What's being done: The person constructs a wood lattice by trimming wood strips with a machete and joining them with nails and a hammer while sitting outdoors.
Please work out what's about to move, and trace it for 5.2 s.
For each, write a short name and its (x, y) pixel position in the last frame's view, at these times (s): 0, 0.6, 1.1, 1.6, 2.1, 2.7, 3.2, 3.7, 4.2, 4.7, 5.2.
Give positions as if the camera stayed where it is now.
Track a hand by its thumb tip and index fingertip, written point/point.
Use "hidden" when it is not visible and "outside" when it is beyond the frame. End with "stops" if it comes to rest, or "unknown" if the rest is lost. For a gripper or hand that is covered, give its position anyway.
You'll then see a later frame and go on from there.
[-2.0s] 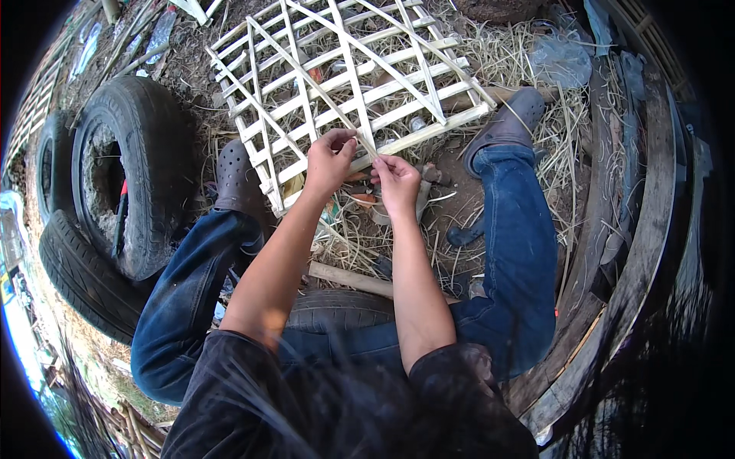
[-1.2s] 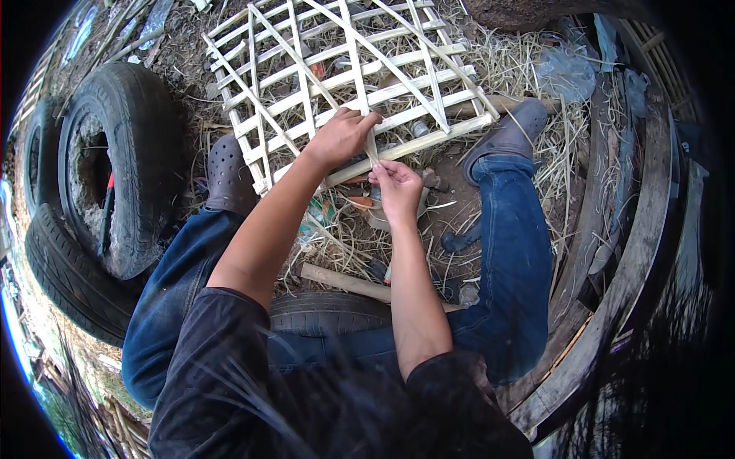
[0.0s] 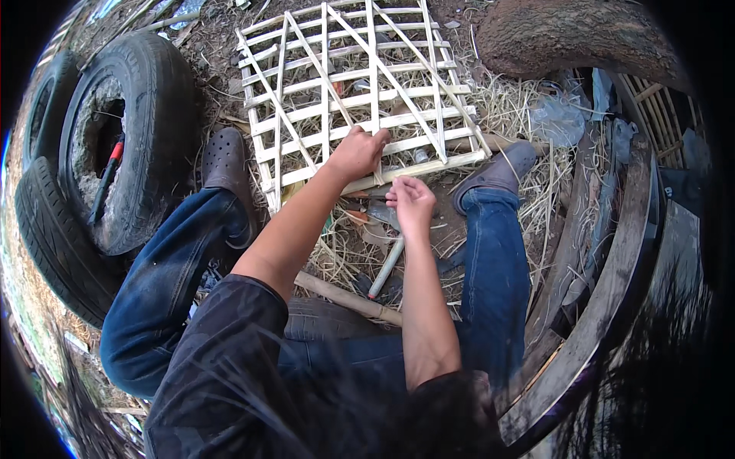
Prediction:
bamboo lattice panel: (354, 90) (352, 95) (353, 98) (357, 97) (350, 100) (352, 102) (352, 101) (352, 104) (351, 104) (351, 99) (343, 92)
hammer with pale handle: (390, 259) (398, 247) (430, 247) (399, 229) (396, 225) (405, 230) (402, 229) (394, 237) (394, 235) (392, 242) (415, 243)
left hand: (378, 147)/(384, 140) (378, 146)/(384, 140) (381, 146)/(386, 140) (382, 147)/(386, 140) (382, 147)/(386, 138) (383, 147)/(388, 137) (384, 149)/(387, 136) (383, 149)/(386, 136) (378, 145)/(390, 133) (375, 146)/(390, 131) (291, 191)/(298, 146)
right hand: (399, 180)/(399, 179) (387, 253)/(403, 250) (428, 234)/(419, 252) (397, 237)/(388, 262) (394, 234)/(387, 263) (401, 237)/(391, 263) (400, 239)/(389, 267) (395, 247)/(384, 272) (395, 248)/(384, 273) (394, 246)/(385, 270) (415, 231)/(399, 247)

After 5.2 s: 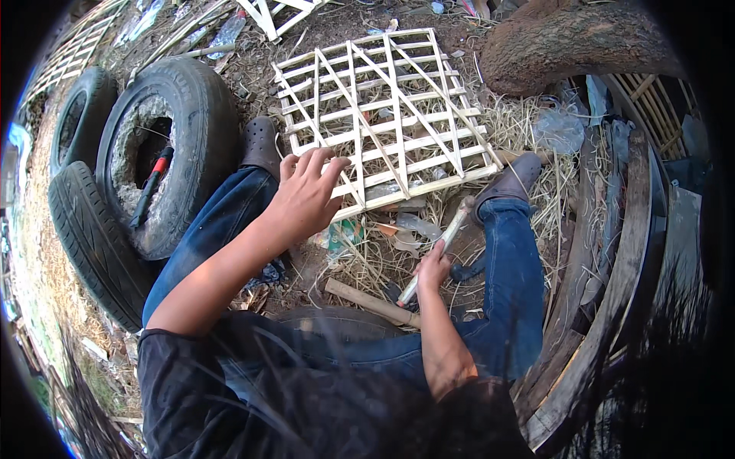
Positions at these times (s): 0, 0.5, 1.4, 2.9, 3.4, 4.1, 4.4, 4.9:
bamboo lattice panel: (377, 117) (377, 117) (364, 114) (345, 1) (383, 15) (429, 5) (406, 5) outside
hammer with pale handle: (439, 247) (415, 252) (408, 262) stops
left hand: (335, 198)/(342, 159) (270, 263)/(265, 217) (269, 276)/(262, 235) (261, 258)/(252, 223) (263, 260)/(255, 225) (268, 264)/(259, 229) (266, 264)/(256, 230) (263, 270)/(255, 236)
right hand: (438, 240)/(424, 256) (410, 244)/(428, 239) (411, 192)/(416, 196) outside outside outside outside outside

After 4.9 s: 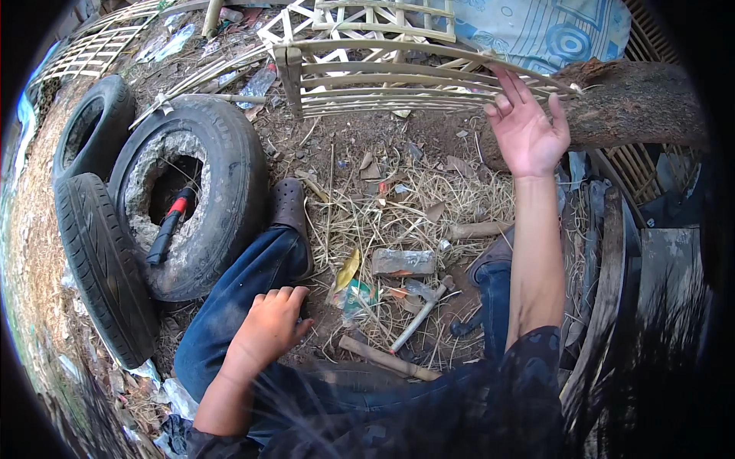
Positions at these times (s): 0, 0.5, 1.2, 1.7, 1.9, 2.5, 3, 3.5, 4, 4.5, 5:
bamboo lattice panel: (413, 83) (410, 203) (404, 209) stops
left hand: (310, 324)/(304, 293) (318, 348)/(311, 319) (310, 335)/(307, 307) (308, 330)/(303, 305) (312, 328)/(305, 304) (319, 330)/(312, 304) (320, 330)/(314, 306) (316, 328)/(311, 307) (321, 333)/(315, 307) (321, 341)/(321, 312) (326, 354)/(327, 324)
right hand: (556, 95)/(504, 70) (494, 257)/(471, 251) (451, 272)/(447, 274) (448, 272)/(446, 275) (455, 275)/(453, 276) (461, 276)/(459, 275) (461, 277)/(459, 276) (461, 275)/(458, 277) (458, 275)/(454, 277) (455, 275)/(452, 278) (455, 270)/(452, 272)

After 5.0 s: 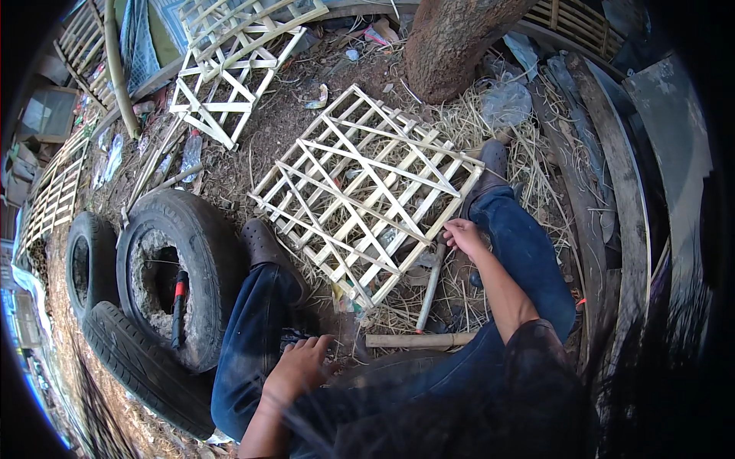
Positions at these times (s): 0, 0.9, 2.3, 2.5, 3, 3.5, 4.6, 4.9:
bamboo lattice panel: (362, 193) (362, 193) (362, 190) (360, 191) (336, 198) (340, 203) (357, 198) (364, 202)
left hand: (335, 366)/(327, 337) (332, 362)/(321, 335) (337, 357)/(324, 336) (339, 361)/(326, 339) (340, 365)/(332, 341) (337, 361)/(327, 339) (339, 379)/(331, 356) (339, 374)/(330, 353)
right hand: (445, 224)/(444, 226) (445, 223)/(444, 227) (446, 214)/(444, 216) (450, 198)/(444, 196) (435, 197)/(428, 191) (423, 210)/(419, 204) (438, 221)/(437, 219) (433, 235)/(434, 237)

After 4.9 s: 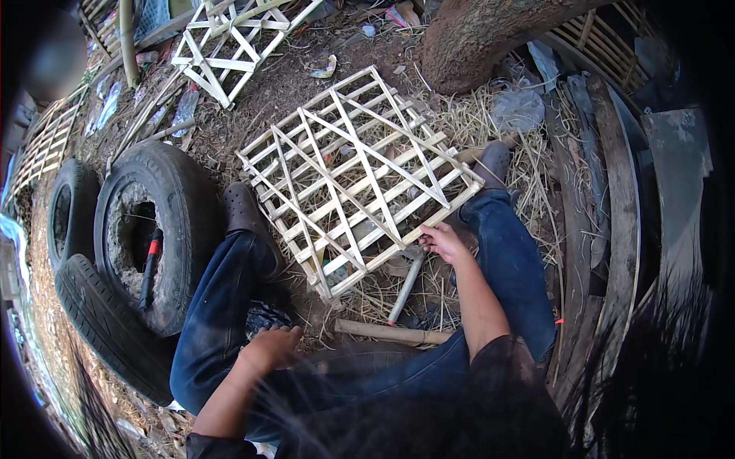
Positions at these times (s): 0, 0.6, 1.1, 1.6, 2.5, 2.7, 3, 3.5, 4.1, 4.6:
left hand: (303, 357)/(297, 333) (304, 354)/(295, 329) (304, 351)/(294, 327) (301, 349)/(294, 324) (300, 345)/(292, 321) (300, 346)/(293, 321) (297, 345)/(291, 321) (295, 340)/(288, 315) stops

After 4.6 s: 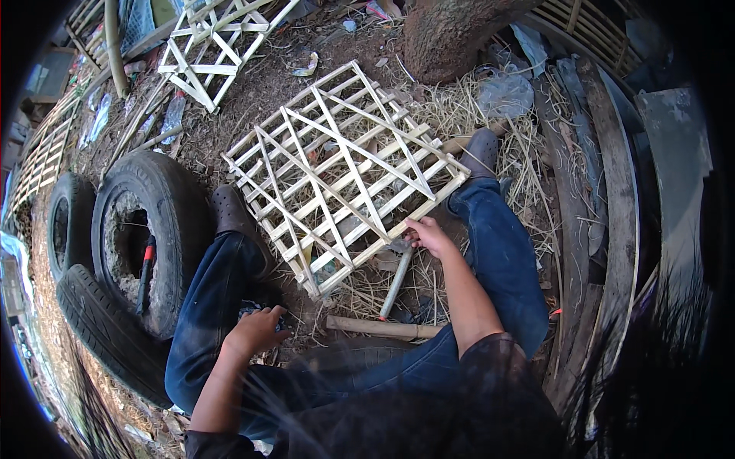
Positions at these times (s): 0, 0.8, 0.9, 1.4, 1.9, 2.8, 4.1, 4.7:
bamboo lattice panel: (339, 174) (342, 173) (346, 172) (341, 153) (271, 82) (383, 7) (393, 17) (393, 17)
left hand: (288, 336)/(279, 312) (295, 330)/(284, 310) (296, 331)/(285, 312) (285, 354)/(274, 333) (278, 371)/(267, 344) (266, 350)/(268, 326) (405, 320)/(394, 188) (341, 428)/(307, 238)
right hand: (406, 219)/(405, 225) (405, 225)/(412, 247) (407, 224)/(407, 238) (406, 174)/(398, 167) outside outside (443, 294)/(384, 197) (369, 396)/(371, 255)

